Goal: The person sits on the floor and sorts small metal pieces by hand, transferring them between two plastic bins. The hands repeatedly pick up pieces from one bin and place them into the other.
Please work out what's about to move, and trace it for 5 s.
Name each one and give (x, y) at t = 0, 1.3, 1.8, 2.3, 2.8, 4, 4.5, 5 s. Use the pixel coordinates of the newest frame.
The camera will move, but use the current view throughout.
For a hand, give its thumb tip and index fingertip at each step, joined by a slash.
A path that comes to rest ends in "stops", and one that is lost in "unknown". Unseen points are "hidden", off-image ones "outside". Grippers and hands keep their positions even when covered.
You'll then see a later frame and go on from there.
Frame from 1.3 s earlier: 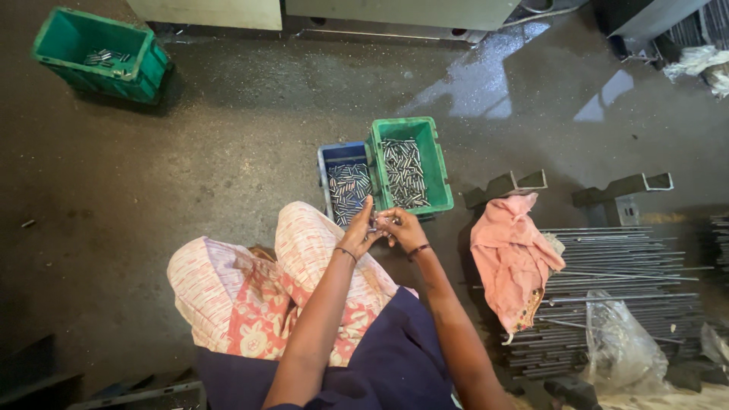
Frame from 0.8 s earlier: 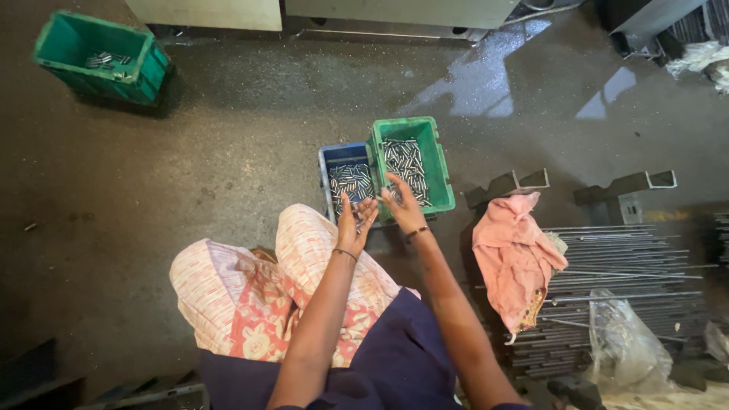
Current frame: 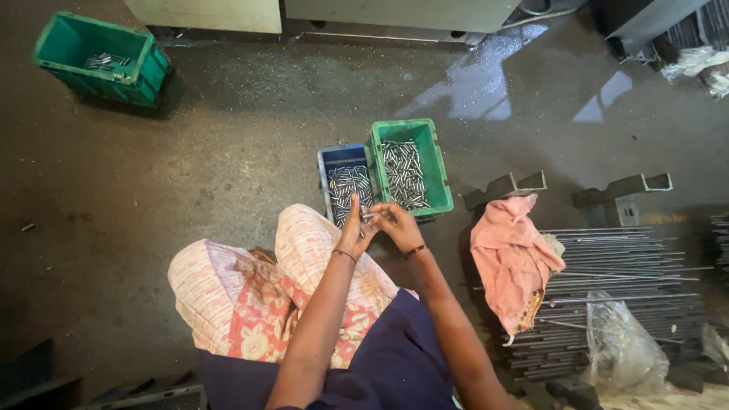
left hand: (353, 185)/(379, 197) (360, 186)/(381, 204) (352, 183)/(382, 198) (355, 188)/(383, 202) (358, 188)/(383, 200) (360, 186)/(395, 197) (364, 187)/(382, 207) (339, 191)/(356, 205)
right hand: (372, 215)/(370, 204) (370, 210)/(370, 206) (378, 208)/(369, 210) (372, 220)/(367, 217) (386, 206)/(375, 210) (363, 229)/(366, 220) (374, 216)/(370, 209) (369, 185)/(376, 163)

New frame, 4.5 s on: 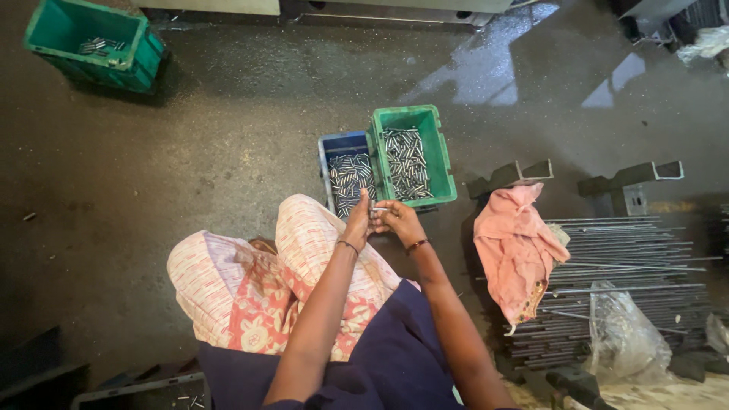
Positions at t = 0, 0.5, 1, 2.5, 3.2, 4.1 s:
small dark metal gauge block: (372, 208) (358, 204) (370, 193) (380, 198) (377, 196) (371, 194)
handful of small metal pins: hidden hidden hidden (402, 170) (432, 155) (383, 198)
left hand: (364, 178)/(383, 197) (340, 181)/(356, 195) (352, 171)/(369, 181) (368, 183)/(380, 192) (367, 175)/(376, 186) (356, 173)/(369, 170)
right hand: (375, 207)/(371, 199) (370, 175)/(377, 152) (385, 181)/(399, 155) (387, 189)/(388, 168) (438, 138)/(436, 138) (403, 172)/(389, 177)

